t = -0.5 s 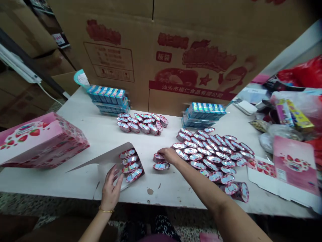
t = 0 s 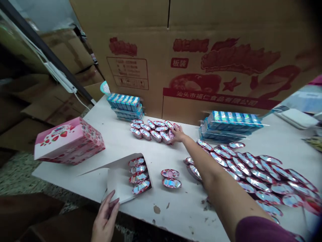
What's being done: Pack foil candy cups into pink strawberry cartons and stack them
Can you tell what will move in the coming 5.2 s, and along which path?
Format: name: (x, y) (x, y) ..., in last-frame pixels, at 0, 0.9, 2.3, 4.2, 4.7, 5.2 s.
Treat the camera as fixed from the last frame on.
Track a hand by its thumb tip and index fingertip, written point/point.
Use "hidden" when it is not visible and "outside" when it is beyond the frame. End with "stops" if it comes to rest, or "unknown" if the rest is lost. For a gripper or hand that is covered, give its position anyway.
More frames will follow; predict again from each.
foil candy cup: (171, 134) (175, 162) (173, 166) hidden hidden (173, 167)
foil candy cup: (176, 128) (177, 152) (173, 152) stops
left hand: (118, 205)/(114, 192) (145, 217)/(145, 203) (168, 165)/(161, 155) unknown
right hand: (170, 142)/(171, 127) (181, 165)/(172, 159) (179, 173)/(175, 163) unknown

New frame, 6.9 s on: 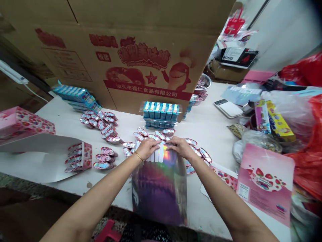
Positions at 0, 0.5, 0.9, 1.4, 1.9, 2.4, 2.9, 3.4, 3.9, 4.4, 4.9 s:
holographic sticker sheet: (159, 183) (163, 185) (171, 189) (163, 192) (166, 185) (162, 179) (147, 171) (147, 171) (147, 171) (148, 175) (158, 172)
small holographic sticker: hidden hidden hidden hidden hidden hidden (122, 143) (115, 140) stops
left hand: (159, 147)/(162, 143) (160, 148)/(160, 152) (161, 154)/(162, 154) (161, 156)/(161, 155) (156, 147)/(153, 152) (150, 144)/(149, 149) (111, 144)/(116, 142) (108, 139)/(107, 134) (106, 139)/(104, 134) (148, 144)/(147, 143) (148, 142)/(148, 142)
right hand: (166, 149)/(165, 145) (168, 153)/(166, 147) (165, 156)/(164, 152) (168, 155)/(174, 161) (158, 150)/(154, 147) (157, 149)/(157, 150) (119, 140)/(123, 144) (117, 139)/(117, 140) (118, 137)/(119, 137) (154, 142)/(151, 139) (153, 143)/(153, 145)

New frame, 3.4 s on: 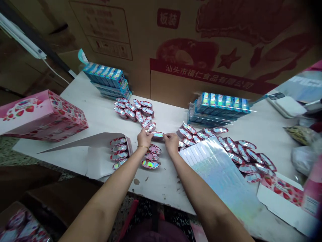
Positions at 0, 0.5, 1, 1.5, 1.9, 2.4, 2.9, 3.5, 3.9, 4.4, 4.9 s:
holographic sticker sheet: (219, 180) (219, 180) (212, 181) (224, 179) (215, 180) (215, 180) (215, 180) (215, 180) (215, 180) (217, 182) (214, 182)
small holographic sticker: hidden hidden hidden (224, 149) (189, 150) (152, 156) (153, 149) stops
left hand: (153, 134)/(150, 129) (150, 134)/(148, 128) (202, 144)/(198, 142) (203, 142)/(201, 141) (185, 153)/(181, 150) (144, 154)/(144, 150) (147, 145)/(148, 141) (149, 145)/(147, 142) (185, 145)/(182, 138) (206, 142)/(202, 142) (200, 149)/(199, 148)
right hand: (165, 135)/(164, 137) (166, 133)/(166, 132) (209, 141)/(203, 138) (226, 148)/(223, 150) (198, 151)/(195, 153) (160, 157)/(158, 159) (161, 151)/(159, 153) (159, 150)/(161, 151) (201, 145)/(197, 141) (213, 145)/(208, 141) (226, 158)/(223, 159)

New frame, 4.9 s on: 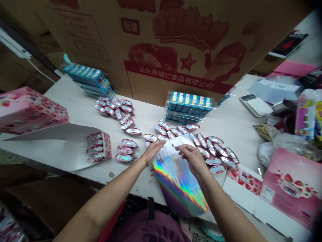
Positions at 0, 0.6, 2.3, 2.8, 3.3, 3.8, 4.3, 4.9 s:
pair of foil candy cups: (125, 155) (125, 155) (125, 155) (125, 155) (125, 155) (125, 155) (123, 156) (100, 159)
foil candy cup: (129, 143) (129, 143) (129, 143) (129, 143) (129, 143) (129, 143) (126, 145) (101, 143)
holographic sticker sheet: (181, 175) (181, 175) hidden outside hidden hidden hidden hidden
small holographic sticker: (175, 147) (123, 152) hidden hidden hidden hidden hidden hidden
left hand: (163, 141)/(166, 142) (119, 151)/(119, 153) (181, 218)/(175, 204) unknown
right hand: (179, 148)/(178, 149) (129, 154)/(129, 155) unknown

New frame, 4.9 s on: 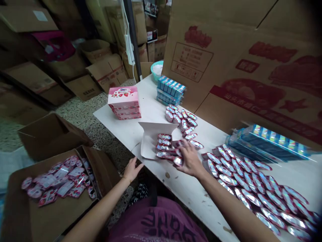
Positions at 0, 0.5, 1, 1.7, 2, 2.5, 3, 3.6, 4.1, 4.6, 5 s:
pink strawberry carton: (159, 145) (156, 143) (158, 141) (156, 141) (156, 141) (156, 142) (156, 141) (157, 148) (157, 144) (157, 135) (157, 132)
pair of foil candy cups: (177, 157) (148, 145) (152, 143) (151, 143) (151, 143) (151, 143) (151, 143) hidden hidden hidden hidden
foil candy cup: (178, 145) (150, 136) (152, 135) (152, 135) (152, 135) (152, 135) (152, 135) hidden hidden hidden hidden
foil candy cup: (197, 145) (197, 145) (193, 143) (149, 150) (145, 150) (149, 150) (149, 150) hidden hidden hidden hidden
left hand: (143, 162)/(139, 156) (141, 152)/(142, 142) (148, 147)/(152, 138) (138, 147)/(138, 141) (141, 148)/(141, 142) (147, 139)/(148, 133) (145, 136)/(145, 131) (151, 150)/(153, 139) (150, 158)/(154, 144) (149, 145)/(144, 135) (145, 139)/(144, 139)
right hand: (174, 166)/(175, 147) (147, 150)/(143, 136) (196, 146)/(197, 141) (151, 153)/(148, 145) (151, 154)/(146, 146) (168, 141)/(167, 137) (168, 140)/(169, 131) (157, 150)/(159, 135) (163, 157)/(158, 146) (168, 144)/(170, 140) (169, 140)/(168, 142)

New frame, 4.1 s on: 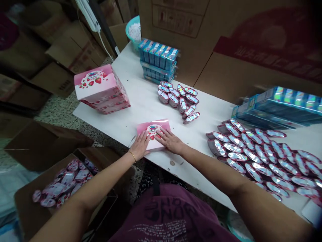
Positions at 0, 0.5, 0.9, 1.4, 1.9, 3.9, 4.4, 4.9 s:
pink strawberry carton: (154, 136) (152, 126) (151, 123) (151, 123) (152, 122) hidden hidden hidden
left hand: (149, 152)/(150, 137) (145, 139)/(136, 128) (139, 133)/(137, 133) (140, 137)/(139, 137) (145, 138)/(142, 123) unknown
right hand: (164, 148)/(155, 138) (166, 133)/(168, 128) (167, 129)/(166, 131) (169, 131)/(169, 134) (162, 133)/(156, 125) (244, 239)/(240, 232) outside outside

